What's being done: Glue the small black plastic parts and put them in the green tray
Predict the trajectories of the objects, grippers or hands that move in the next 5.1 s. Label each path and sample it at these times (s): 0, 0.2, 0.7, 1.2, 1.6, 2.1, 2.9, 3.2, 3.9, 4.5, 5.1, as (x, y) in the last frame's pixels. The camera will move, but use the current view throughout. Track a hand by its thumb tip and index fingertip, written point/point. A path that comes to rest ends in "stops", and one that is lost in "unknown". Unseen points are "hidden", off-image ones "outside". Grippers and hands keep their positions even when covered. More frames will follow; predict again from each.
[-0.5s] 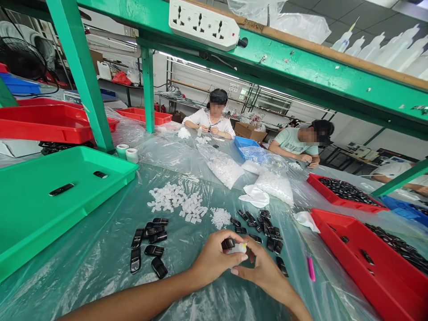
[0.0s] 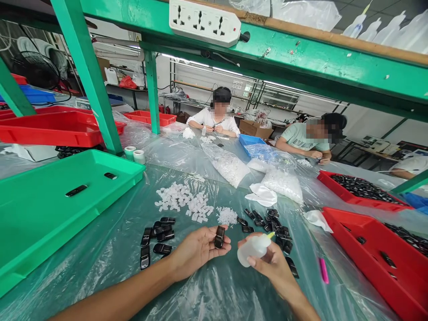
translucent glue bottle: (253, 250) (265, 240) (266, 237) (253, 243) (252, 242) (251, 242) (255, 242) (256, 241) (253, 247) (254, 254) (255, 257)
yellow glue needle tip: (271, 235) (268, 212) (265, 212) (261, 221) (262, 225) (259, 225) (245, 219) (239, 232) (228, 253) (227, 257) (227, 257)
small black plastic part: (219, 236) (217, 237) (212, 239) (175, 232) (150, 227) stops
small black plastic part: (167, 266) (167, 266) (167, 266) (167, 266) (167, 270) (203, 239) (214, 241) (213, 251) (214, 256) stops
left hand: (217, 233)/(228, 229) (213, 231)/(226, 228) (214, 237)/(224, 234) (163, 237)/(179, 232) (164, 276)/(181, 269) (204, 228)/(213, 231) (218, 250)/(222, 239) (218, 260)/(222, 249) (218, 263)/(223, 252) (220, 266)/(224, 256) (220, 267)/(225, 256)
right hand: (250, 257)/(247, 241) (273, 240)/(255, 229) (274, 235)/(261, 235) (254, 246)/(248, 232) (251, 248)/(247, 233) (250, 247)/(247, 232) (261, 241)/(252, 231) (263, 238)/(254, 232) (259, 243)/(254, 235) (258, 253)/(253, 243) (257, 259)/(253, 247)

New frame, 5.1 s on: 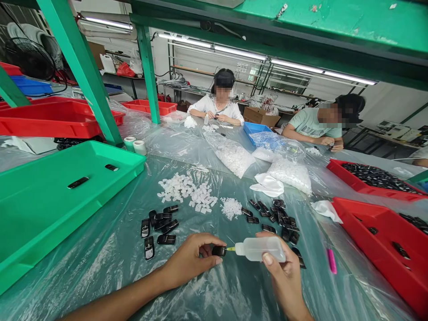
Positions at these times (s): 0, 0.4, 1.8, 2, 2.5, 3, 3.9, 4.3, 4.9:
translucent glue bottle: (261, 250) (262, 250) (260, 258) (261, 257) (261, 258) (261, 256) (262, 257) (262, 257) (255, 236)
yellow glue needle tip: (231, 249) (231, 248) (228, 253) (229, 252) (228, 252) (229, 251) (230, 250) (230, 251) (235, 227)
small black plastic part: (219, 251) (219, 251) (216, 254) (216, 252) (217, 251) (218, 252) (217, 251) (217, 252) (213, 240)
left hand: (224, 259)/(229, 247) (224, 259)/(228, 249) (224, 263)/(222, 256) (224, 261)/(229, 252) (224, 258)/(230, 248) (224, 259)/(226, 252) (224, 260)/(225, 252) (224, 260)/(224, 252) (221, 246)/(220, 243)
right hand: (263, 252)/(258, 239) (263, 252)/(260, 240) (261, 264)/(258, 246) (262, 263)/(259, 246) (264, 263)/(260, 246) (263, 262)/(260, 245) (264, 262)/(260, 246) (264, 261)/(260, 245) (264, 234)/(253, 230)

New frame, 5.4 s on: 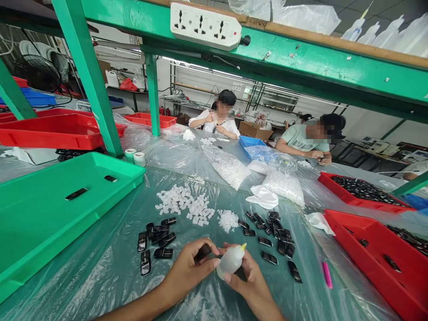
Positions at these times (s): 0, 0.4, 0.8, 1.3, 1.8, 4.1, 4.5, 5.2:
translucent glue bottle: (230, 261) (218, 266) (213, 271) (221, 271) (224, 272) hidden (214, 258) (215, 281)
yellow glue needle tip: (244, 246) (225, 257) (221, 257) (225, 255) (229, 260) hidden hidden hidden
small black plastic part: (203, 252) (206, 260) (207, 259) (208, 259) (209, 259) hidden hidden (202, 255)
left hand: (220, 258)/(218, 257) (225, 270)/(226, 258) (229, 273)/(225, 262) (229, 267)/(224, 264) (230, 267)/(222, 266) unknown
right hand: (228, 272)/(227, 247) (228, 269)/(224, 248) (222, 259)/(223, 262) (221, 259)/(221, 262) (225, 266)/(217, 255) (298, 27)/(307, 32) (302, 100)/(295, 106) (216, 288)/(217, 267)

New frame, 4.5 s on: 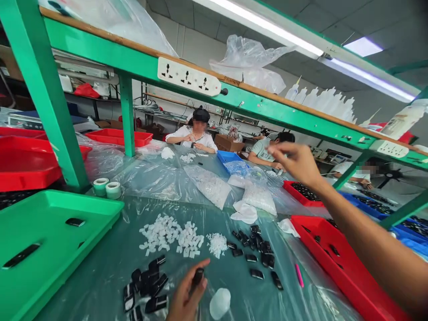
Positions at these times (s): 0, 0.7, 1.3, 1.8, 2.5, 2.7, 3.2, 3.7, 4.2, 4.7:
translucent glue bottle: (220, 303) outside (244, 286) (239, 285) (241, 292) stops
small black plastic part: hidden (204, 299) (209, 296) (209, 294) (210, 297) (210, 298) (210, 298) (210, 297) stops
right hand: (272, 151)/(267, 152) outside/(218, 305) (246, 278)/(235, 272) (241, 277)/(232, 275) (238, 295)/(236, 281) (239, 292)/(237, 280) (239, 295)/(237, 283) (240, 294)/(238, 281) stops

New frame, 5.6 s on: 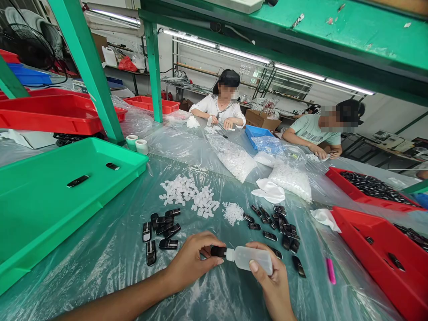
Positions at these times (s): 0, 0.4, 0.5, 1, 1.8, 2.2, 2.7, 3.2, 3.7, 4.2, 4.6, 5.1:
translucent glue bottle: (252, 259) (252, 259) (252, 259) (253, 259) (252, 262) (255, 257) (252, 261) (253, 261) (256, 251) (259, 247) (260, 245) (256, 244)
left hand: (225, 259)/(230, 249) (225, 259)/(231, 248) (225, 259)/(231, 248) (224, 261)/(231, 249) (224, 260)/(229, 252) (226, 256)/(228, 246) (224, 260)/(227, 251) (224, 261)/(227, 253) (224, 261)/(224, 252) (223, 258)/(222, 254) (223, 261)/(215, 257) (225, 262)/(219, 254)
right hand: (250, 258)/(249, 248) (251, 258)/(250, 248) (251, 258)/(250, 248) (251, 257)/(250, 248) (249, 261)/(250, 251) (257, 254)/(253, 245) (248, 262)/(250, 252) (249, 261)/(250, 252) (263, 247)/(252, 240) (269, 246)/(256, 236) (267, 249)/(256, 237) (259, 250)/(254, 232)

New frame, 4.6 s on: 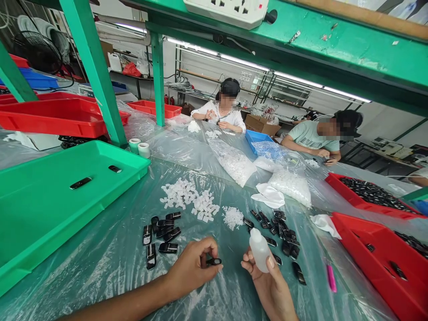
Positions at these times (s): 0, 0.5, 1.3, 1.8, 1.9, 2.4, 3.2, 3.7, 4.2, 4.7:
translucent glue bottle: (260, 250) (257, 249) (247, 261) (246, 265) (245, 266) (246, 266) (244, 247) stops
small black plastic part: (213, 261) (216, 259) (213, 252) (212, 253) (212, 254) (213, 253) (217, 258) (215, 257) (183, 208) (195, 215)
left hand: (223, 266)/(216, 261) (225, 267)/(219, 259) (221, 259)/(217, 254) (219, 259)/(218, 256) (219, 258)/(218, 255) (220, 259)/(218, 257) (226, 266)/(227, 262) (223, 257)/(225, 258) (192, 209)/(192, 204) (200, 220)/(199, 216)
right hand: (267, 254)/(256, 241) (259, 255)/(254, 237) (245, 263)/(241, 255) (240, 265)/(240, 259) (240, 266)/(241, 259) (240, 264)/(240, 260) (240, 254)/(242, 238) (251, 259)/(248, 249) (212, 223)/(206, 222) (207, 230)/(204, 233)

